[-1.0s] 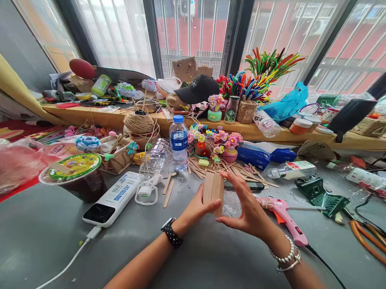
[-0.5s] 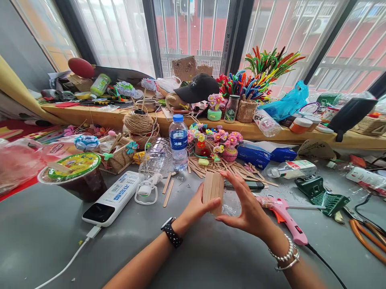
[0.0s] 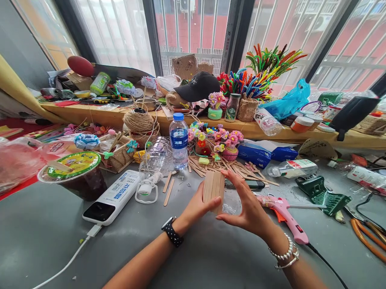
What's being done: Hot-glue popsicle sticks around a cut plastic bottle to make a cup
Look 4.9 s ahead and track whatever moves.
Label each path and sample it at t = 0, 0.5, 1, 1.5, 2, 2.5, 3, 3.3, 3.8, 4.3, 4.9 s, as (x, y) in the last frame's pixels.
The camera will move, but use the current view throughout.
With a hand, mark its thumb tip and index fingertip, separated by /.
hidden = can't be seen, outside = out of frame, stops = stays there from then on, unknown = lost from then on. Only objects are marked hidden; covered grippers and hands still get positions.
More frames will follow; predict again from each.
plastic cup covered with popsicle sticks: (217, 192) (218, 193) (218, 193) (218, 193) (218, 193) (218, 192) (216, 193) (217, 196) (217, 192) (219, 183) (219, 182)
left hand: (221, 198)/(214, 179) (222, 200)/(214, 180) (223, 199)/(215, 181) (223, 199)/(217, 180) (223, 198)/(215, 180) (221, 198)/(215, 179) (221, 200)/(209, 177) (227, 212)/(209, 176) (229, 216)/(206, 173) (211, 203)/(220, 179) (219, 213)/(199, 166)
right hand: (218, 215)/(226, 173) (219, 217)/(226, 174) (218, 218)/(225, 175) (218, 217)/(226, 174) (218, 218)/(225, 174) (217, 218)/(228, 171) (218, 223)/(227, 173) (227, 202)/(225, 190) (229, 204)/(228, 206) (228, 207)/(220, 203) (233, 206)/(220, 207)

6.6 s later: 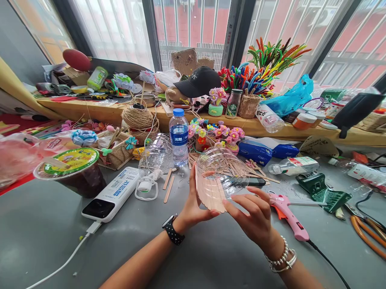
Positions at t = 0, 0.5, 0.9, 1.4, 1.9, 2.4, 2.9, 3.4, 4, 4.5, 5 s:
clear cut plastic bottle top: (156, 154) (156, 154) (156, 154) (156, 154) (156, 154) (156, 154) (156, 154) (155, 151) (144, 139) (151, 146) (178, 188)
left hand: (219, 214)/(195, 163) (218, 216)/(196, 164) (219, 214)/(196, 163) (217, 212)/(194, 162) (216, 215)/(195, 162) (216, 205)/(202, 164) (185, 163)/(181, 157) (156, 155)/(144, 145) (154, 157)/(118, 137) (155, 177)/(134, 138) (151, 212)/(165, 164)
right hand: (232, 204)/(223, 209) (229, 204)/(223, 208) (228, 202)/(223, 205) (228, 201)/(226, 202) (230, 204)/(226, 207) (228, 201)/(223, 201) (226, 196)/(223, 195) (228, 190)/(226, 186) (221, 195)/(227, 171) (218, 199)/(229, 171) (212, 208)/(210, 192)

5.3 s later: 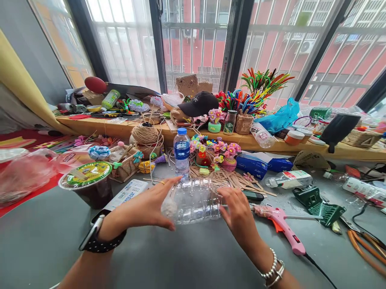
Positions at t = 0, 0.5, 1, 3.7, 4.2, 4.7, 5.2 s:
clear cut plastic bottle top: (190, 201) (179, 186) (187, 212) (175, 196) (175, 196) (175, 196) (192, 202)
water bottle with blue label: (182, 153) (182, 153) (182, 153) (202, 251) (194, 240) (216, 227) (266, 216)
blue bottle cap: (182, 131) (182, 131) (182, 131) (239, 186) (242, 250) stops
left hand: (172, 226)/(180, 178) (160, 204)/(165, 163) (173, 238)/(188, 186) (190, 258)/(229, 246) (198, 275)/(206, 210) (227, 272)/(217, 199) (190, 224)/(203, 187)
right hand: (222, 204)/(217, 193) (221, 197)/(220, 190) (192, 139)/(192, 130) (235, 199)/(224, 188) (249, 262)/(234, 245) (204, 276)/(213, 216) (250, 231)/(255, 213)

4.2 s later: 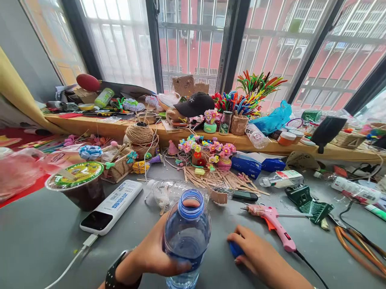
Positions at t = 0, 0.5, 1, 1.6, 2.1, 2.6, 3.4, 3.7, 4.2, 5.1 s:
clear cut plastic bottle top: (166, 195) (166, 195) (186, 202) (185, 200) (181, 199) (182, 199) (182, 199) (182, 199) (181, 199) hidden
water bottle with blue label: (187, 239) (209, 226) (258, 214) (244, 220) (231, 219) (231, 217) (231, 216) stops
left hand: (190, 273)/(199, 209) (219, 269)/(211, 198) (185, 224)/(197, 187) (188, 216)/(178, 181) (188, 215)/(184, 183) unknown
right hand: (242, 260)/(228, 244) (197, 275)/(207, 216) (243, 229)/(248, 211) (249, 237)/(251, 211) (240, 231)/(238, 210) (244, 230)/(238, 209) (249, 229)/(239, 208) (251, 225)/(240, 207) stops

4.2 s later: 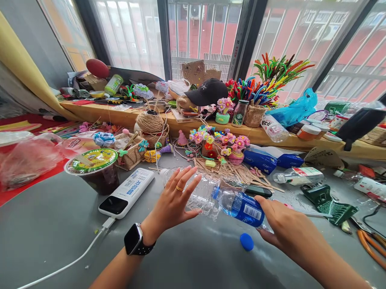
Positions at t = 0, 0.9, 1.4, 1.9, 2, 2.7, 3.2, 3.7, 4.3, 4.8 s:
clear cut plastic bottle top: (196, 191) hidden hidden hidden (195, 191) (197, 189) (195, 186) (193, 185) (189, 180) (175, 155)
water bottle with blue label: (246, 209) (245, 208) (244, 208) (243, 207) (243, 207) (261, 207) (274, 206) (259, 205) (274, 200) (257, 194)
right hand: (268, 221)/(256, 202) (268, 221)/(256, 204) (268, 218)/(253, 201) (267, 219)/(253, 200) (267, 218)/(253, 201) (259, 221)/(268, 198) (259, 217)/(274, 203) (254, 217)/(264, 193) (256, 214)/(268, 195) (234, 214)/(242, 189)

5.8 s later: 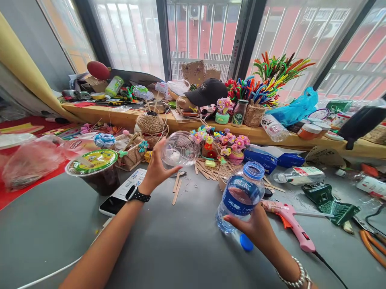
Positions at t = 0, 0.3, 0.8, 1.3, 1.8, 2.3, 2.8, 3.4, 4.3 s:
clear cut plastic bottle top: (180, 151) (181, 165) (174, 158) (162, 152) (160, 155) (166, 162) (166, 161) (170, 163) (183, 176)
water bottle with blue label: (241, 198) (240, 198) (235, 195) (204, 147) (185, 139) stops
wooden popsicle stick: (176, 183) (176, 183) (176, 183) (176, 183) (176, 183) (176, 183) (176, 183) (183, 187) (216, 201)
left hand: (182, 166)/(166, 140) (185, 177)/(176, 154) (179, 172)/(162, 146) (168, 167)/(140, 140) (168, 171)/(138, 145) (171, 174)/(152, 153) (171, 173)/(148, 152) (175, 177)/(152, 156) (188, 188)/(182, 170)
right hand: (226, 217)/(232, 192) (228, 217)/(235, 193) (228, 204)/(235, 189) (197, 153)/(207, 144) (179, 144)/(190, 135) (176, 145)/(187, 136) (188, 174)/(189, 171) (192, 189)/(188, 186) (229, 208)/(229, 214)

